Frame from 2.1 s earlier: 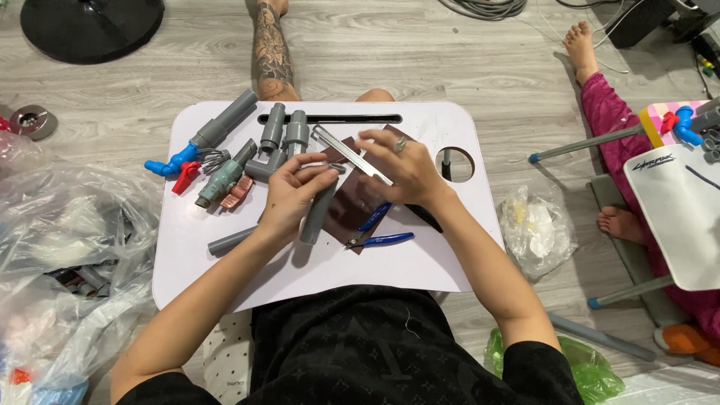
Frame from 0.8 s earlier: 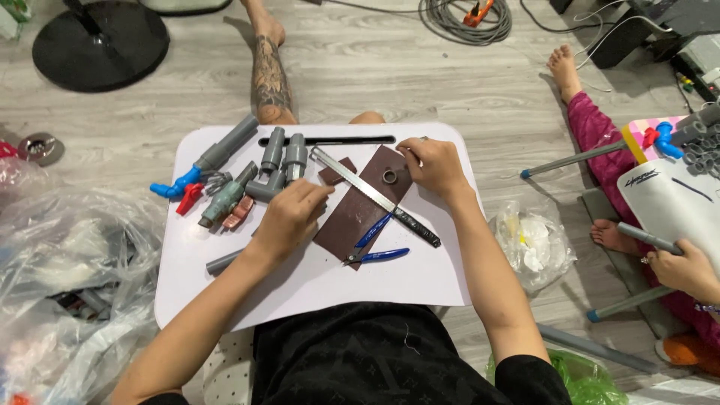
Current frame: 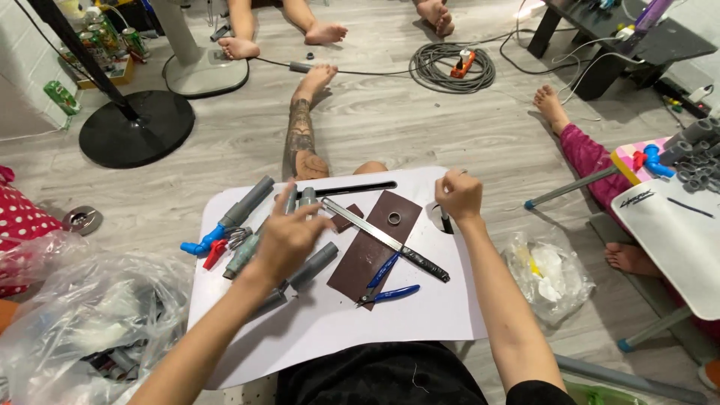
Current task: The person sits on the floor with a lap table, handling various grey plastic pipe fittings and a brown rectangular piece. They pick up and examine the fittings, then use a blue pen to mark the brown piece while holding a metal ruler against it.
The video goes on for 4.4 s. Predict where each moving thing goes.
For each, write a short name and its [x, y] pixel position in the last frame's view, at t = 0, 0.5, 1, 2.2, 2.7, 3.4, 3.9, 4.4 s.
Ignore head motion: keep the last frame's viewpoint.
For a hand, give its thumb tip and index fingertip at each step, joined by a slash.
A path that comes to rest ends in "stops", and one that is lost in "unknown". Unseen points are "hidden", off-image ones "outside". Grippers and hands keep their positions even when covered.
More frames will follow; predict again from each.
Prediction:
blue-handled cutters: [381, 287] [381, 287] [376, 283] [375, 281] [373, 274] [384, 271] stops
left hand: [333, 220]/[324, 223] [352, 267]/[348, 266] [369, 294]/[363, 282] [361, 291]/[361, 289] [359, 285]/[365, 281] [374, 286]/[389, 271] [378, 288]/[395, 271] [375, 284]/[387, 272]
right hand: [445, 177]/[448, 190] [412, 193]/[429, 210] [387, 215]/[393, 207] [389, 223]/[394, 219] [391, 223]/[395, 219] [602, 292]/[638, 291] [558, 320]/[593, 323] [494, 189]/[486, 173]

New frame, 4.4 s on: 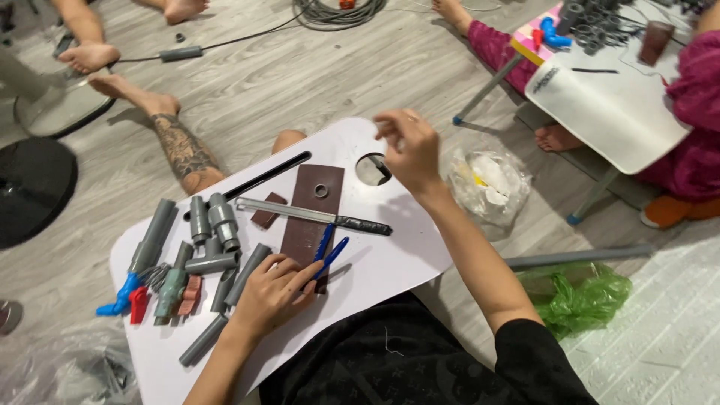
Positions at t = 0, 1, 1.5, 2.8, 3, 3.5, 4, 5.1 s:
blue-handled cutters: [325, 258] [301, 270] [307, 269] [271, 261] [273, 261] [270, 260] [267, 258] [259, 250]
left hand: [312, 277]/[319, 262] [288, 278]/[298, 271] [313, 283]/[307, 262] [281, 268]/[263, 242] [282, 269]/[264, 244] [280, 267]/[262, 245] [283, 263]/[258, 246] [302, 278]/[297, 261]
right hand: [395, 134]/[377, 121] [302, 197]/[299, 193] [303, 201]/[300, 194] [305, 200]/[300, 192] stops

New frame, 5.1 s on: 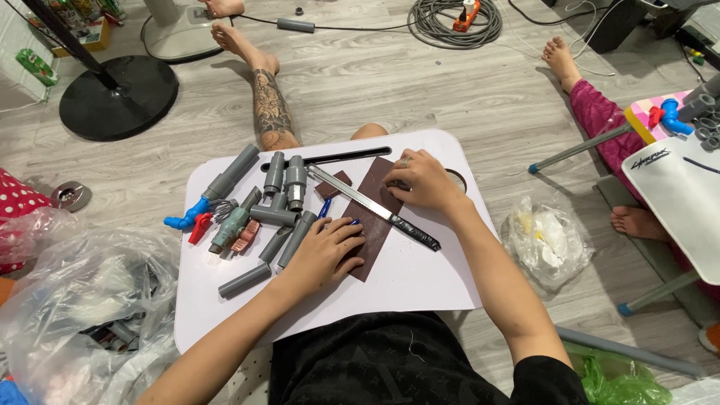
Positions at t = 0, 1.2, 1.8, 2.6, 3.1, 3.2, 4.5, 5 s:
right hand: [391, 191]/[388, 184] [391, 192]/[386, 185] [388, 198]/[383, 189] [398, 195]/[395, 182] [387, 204]/[381, 191] [393, 195]/[390, 183] [397, 201]/[391, 191] [394, 205]/[389, 196]

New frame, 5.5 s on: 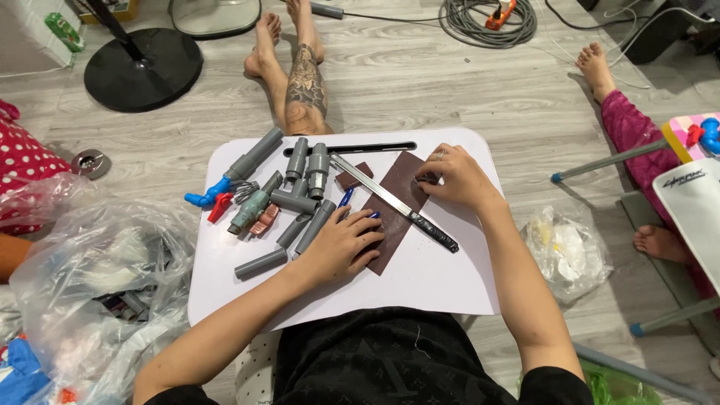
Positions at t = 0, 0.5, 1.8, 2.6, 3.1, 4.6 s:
left hand: [378, 251]/[381, 237] [369, 229]/[376, 232] [374, 228]/[375, 224] [367, 224]/[376, 218] [375, 229]/[379, 231] [362, 226]/[368, 224]

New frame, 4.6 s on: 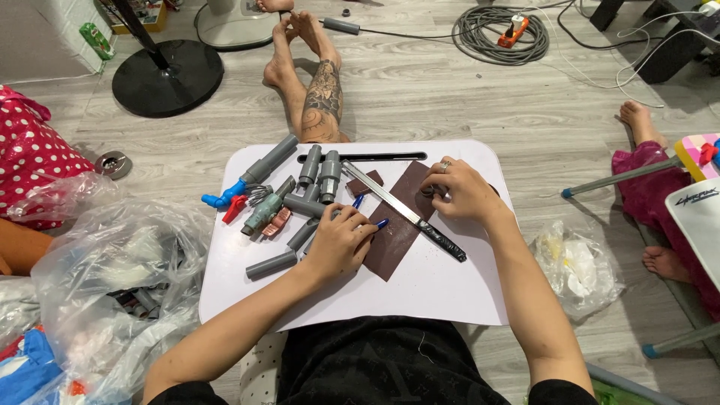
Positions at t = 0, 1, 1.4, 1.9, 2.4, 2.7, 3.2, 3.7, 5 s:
blue-handled cutters: [363, 218] [364, 218] [364, 218] [363, 216] [364, 217] [365, 217] [364, 217] [361, 217] [348, 232]
left hand: [370, 232]/[376, 230] [373, 233]/[376, 231] [375, 235]/[378, 230] [371, 233]/[377, 229] [372, 234]/[378, 228] [375, 235]/[379, 229] [377, 235]/[381, 229] [378, 234]/[382, 228] [324, 239]/[336, 221]
right hand: [436, 199]/[425, 190] [419, 202]/[415, 191] [421, 205]/[414, 194] [428, 202]/[425, 188] [422, 199]/[420, 187] [422, 200]/[420, 189] [425, 197]/[425, 186] [426, 195]/[424, 185] [636, 136]/[655, 109]

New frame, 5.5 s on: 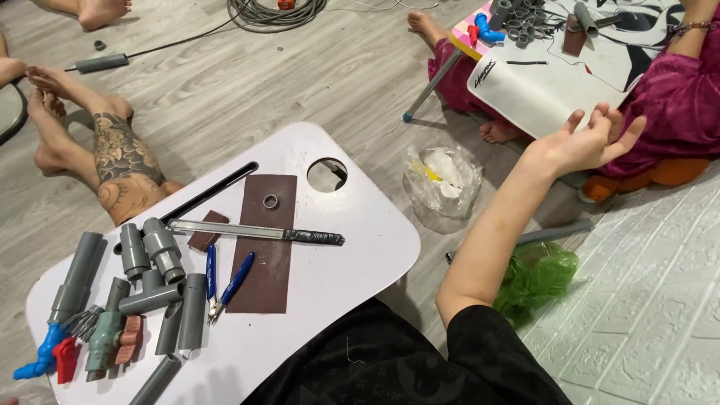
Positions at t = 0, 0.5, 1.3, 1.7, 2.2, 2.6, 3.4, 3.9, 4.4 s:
blue-handled cutters: [223, 283] [223, 283] [224, 274] [221, 276] [222, 275] [223, 275] [221, 274] [229, 262] [230, 264]
right hand: [597, 117]/[644, 114] [562, 93]/[611, 93] [267, 212]/[266, 204] [270, 219]/[275, 211] [273, 219]/[274, 212] [275, 216]/[272, 210] [275, 214]/[272, 209] [279, 212]/[276, 206] [258, 219]/[255, 211]

